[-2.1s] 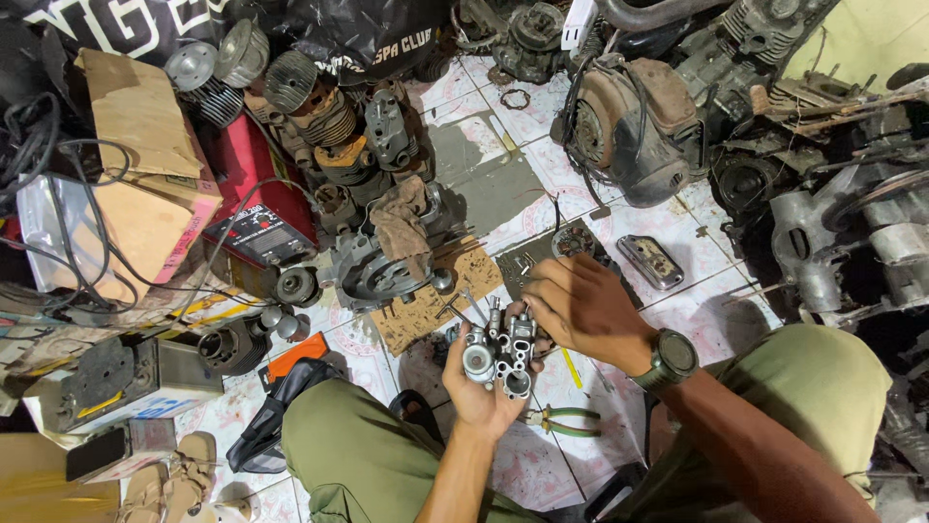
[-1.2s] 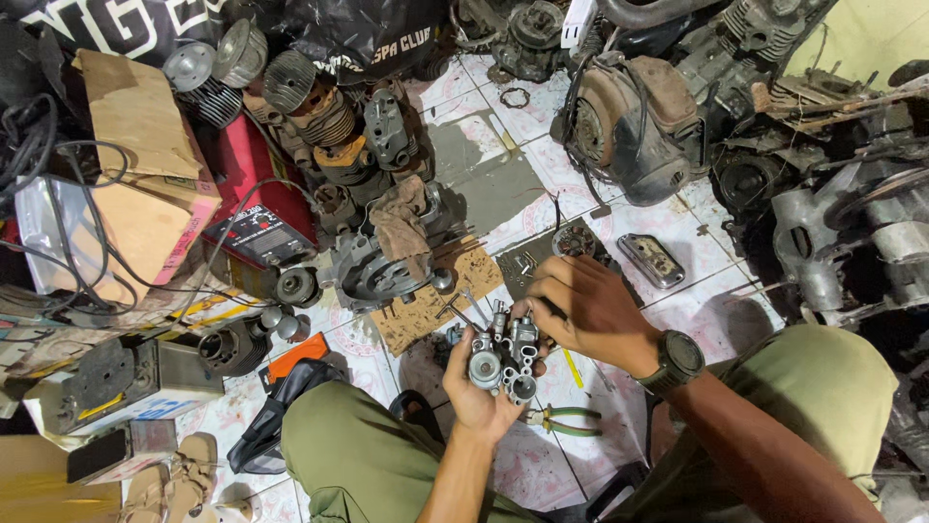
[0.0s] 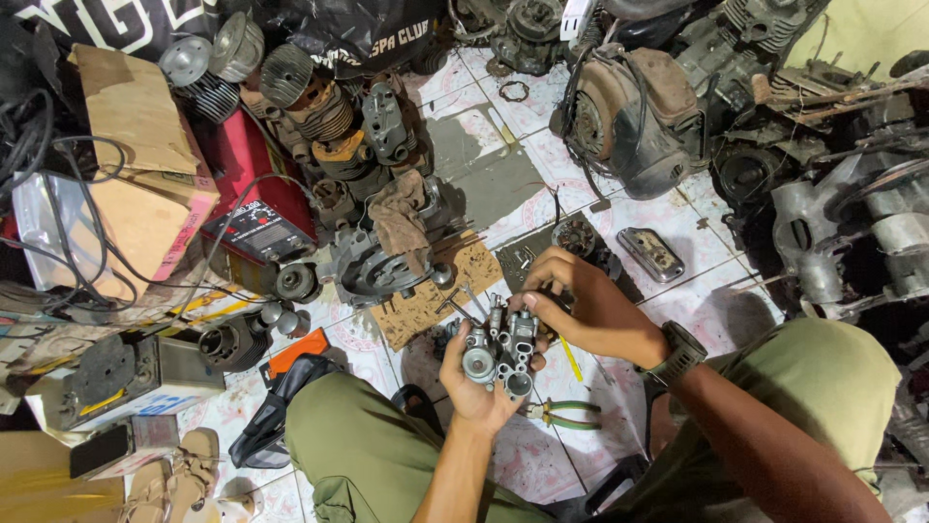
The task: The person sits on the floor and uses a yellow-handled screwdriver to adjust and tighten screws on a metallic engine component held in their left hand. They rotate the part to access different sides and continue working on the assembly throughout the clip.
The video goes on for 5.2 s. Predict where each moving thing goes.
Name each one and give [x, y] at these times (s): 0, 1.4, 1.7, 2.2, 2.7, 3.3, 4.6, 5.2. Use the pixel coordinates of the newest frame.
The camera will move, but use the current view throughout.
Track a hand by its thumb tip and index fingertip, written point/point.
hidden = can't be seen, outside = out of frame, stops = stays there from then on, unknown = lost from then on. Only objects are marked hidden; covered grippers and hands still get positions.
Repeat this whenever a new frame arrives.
silver metal carburetor body: [499, 350] [502, 346] [501, 346] [499, 348] [504, 346] [503, 347] [481, 366] [489, 371]
left hand: [465, 323]/[521, 302] [464, 319]/[513, 307] [464, 318]/[508, 306] [464, 320]/[514, 295] [464, 323]/[501, 306] [465, 324]/[503, 305] [436, 345]/[480, 316] [445, 343]/[491, 321]
right hand: [530, 296]/[529, 293] [531, 287]/[529, 296] [528, 285]/[526, 293] [526, 281]/[523, 299] [524, 284]/[525, 294] [520, 284]/[516, 295] [513, 307]/[513, 308] [517, 318]/[515, 321]

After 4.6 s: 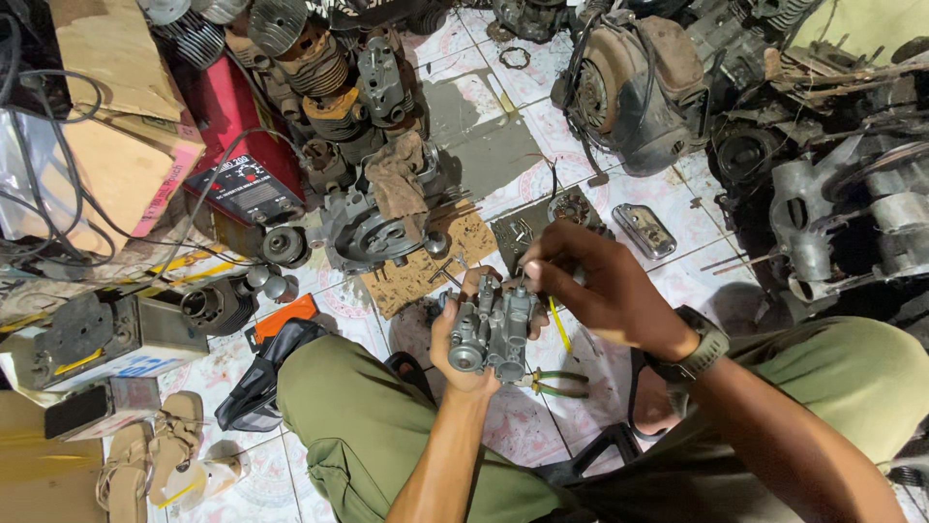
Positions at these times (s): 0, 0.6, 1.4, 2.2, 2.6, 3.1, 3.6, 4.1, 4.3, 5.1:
silver metal carburetor body: [491, 328] [498, 334] [509, 301] [504, 288] [494, 289] [479, 289] [483, 289] [492, 292] stops
left hand: [445, 305]/[490, 278] [453, 304]/[500, 284] [490, 289]/[493, 251] [464, 281]/[479, 246] [472, 288]/[465, 249] [466, 292]/[446, 252] [482, 298]/[444, 249] [535, 325]/[453, 248] [535, 327]/[461, 246] [534, 325]/[473, 272]
right hand: [532, 266]/[532, 267] [539, 276]/[536, 280] [545, 303]/[541, 285] [536, 302]/[531, 314] [529, 319]/[521, 323] [522, 336]/[533, 347] [544, 340]/[549, 358] [556, 335]/[567, 353] [551, 336]/[563, 349] [559, 349]/[570, 357]

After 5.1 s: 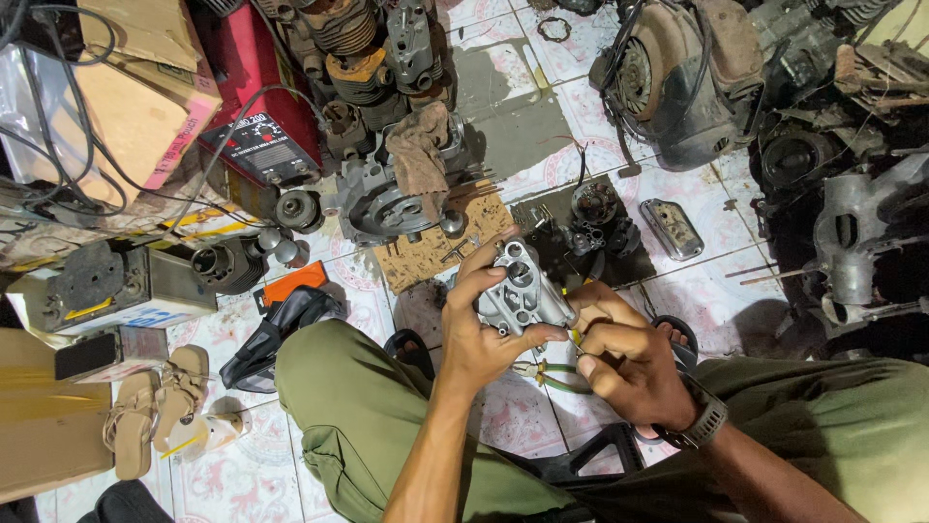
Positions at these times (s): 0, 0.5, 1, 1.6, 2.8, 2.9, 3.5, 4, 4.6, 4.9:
silver metal carburetor body: [523, 293] [510, 300] [508, 307] [515, 309] [531, 289] [537, 303] [560, 321] [563, 327] [562, 317] [554, 306]
left hand: [560, 337]/[500, 275] [552, 352]/[477, 280] [550, 366]/[470, 288] [558, 359]/[473, 275] [550, 296]/[502, 237] [549, 295]/[529, 257] [516, 301]/[549, 279] [538, 282]/[578, 355] [521, 299]/[566, 288] [514, 291]/[556, 271]
right hand: [582, 363]/[593, 371] [576, 374]/[586, 379] [571, 385]/[574, 393] [576, 382]/[575, 390] [570, 346]/[585, 336] [573, 330]/[590, 309] [591, 302]/[591, 273] [595, 270]/[583, 271] [584, 243]/[573, 248] [576, 228]/[568, 233]

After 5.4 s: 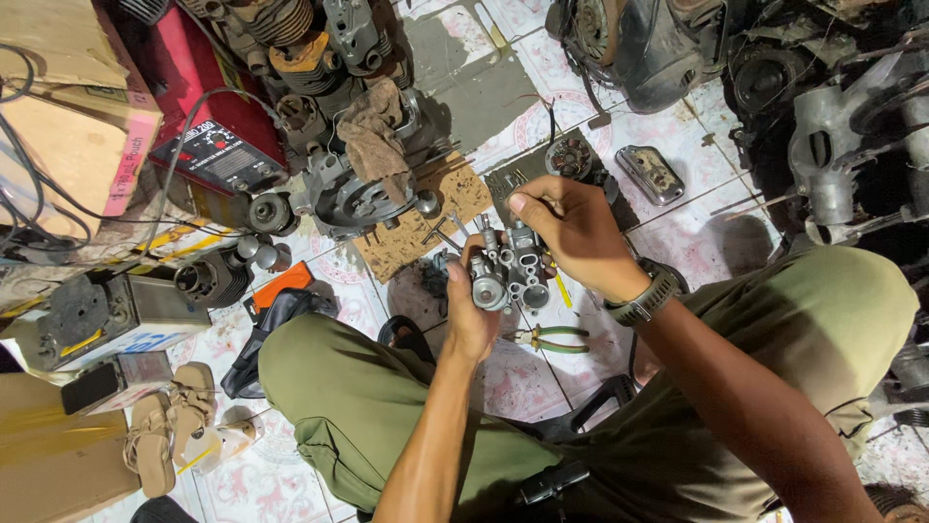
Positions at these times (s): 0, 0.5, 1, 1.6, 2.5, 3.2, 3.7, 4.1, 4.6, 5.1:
silver metal carburetor body: [507, 270] [504, 276] [500, 279] [508, 288] [496, 297] [492, 312] [493, 318] [504, 309] [500, 305] [502, 296]
left hand: [456, 265]/[511, 240] [454, 262]/[506, 246] [453, 261]/[498, 247] [460, 278]/[512, 239] [436, 311]/[496, 234] [434, 352]/[507, 260] [437, 331]/[514, 260] [486, 317]/[518, 250] [479, 308]/[508, 254] [449, 285]/[500, 237]
right hand: [520, 188]/[513, 192] [529, 200]/[518, 187] [544, 217]/[530, 205] [513, 208]/[505, 207] [533, 228]/[515, 230] [537, 261]/[518, 249] [520, 278]/[516, 268] [523, 270]/[517, 265] [520, 266]/[513, 258] [519, 230]/[513, 225]

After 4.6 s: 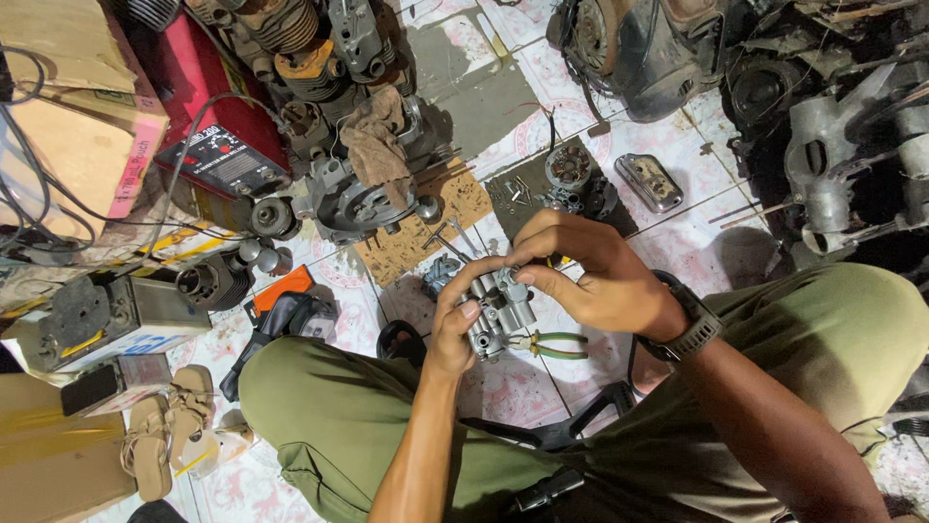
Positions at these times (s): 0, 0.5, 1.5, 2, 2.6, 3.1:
silver metal carburetor body: [498, 309] [500, 301] [440, 279] [422, 279] [443, 268] [448, 273]
thin yellow screwdriver: [558, 290] [558, 290] [558, 290] [558, 290] [508, 175] [508, 162]
left hand: [477, 312]/[506, 260] [448, 289]/[498, 242] [391, 287]/[453, 251] [368, 288]/[432, 251] [392, 265]/[457, 240] [399, 265]/[457, 232]
right hand: [517, 270]/[510, 262] [516, 235]/[510, 230] [611, 206]/[610, 202] [593, 228]/[595, 227] [568, 241]/[576, 233] [580, 207]/[580, 177]

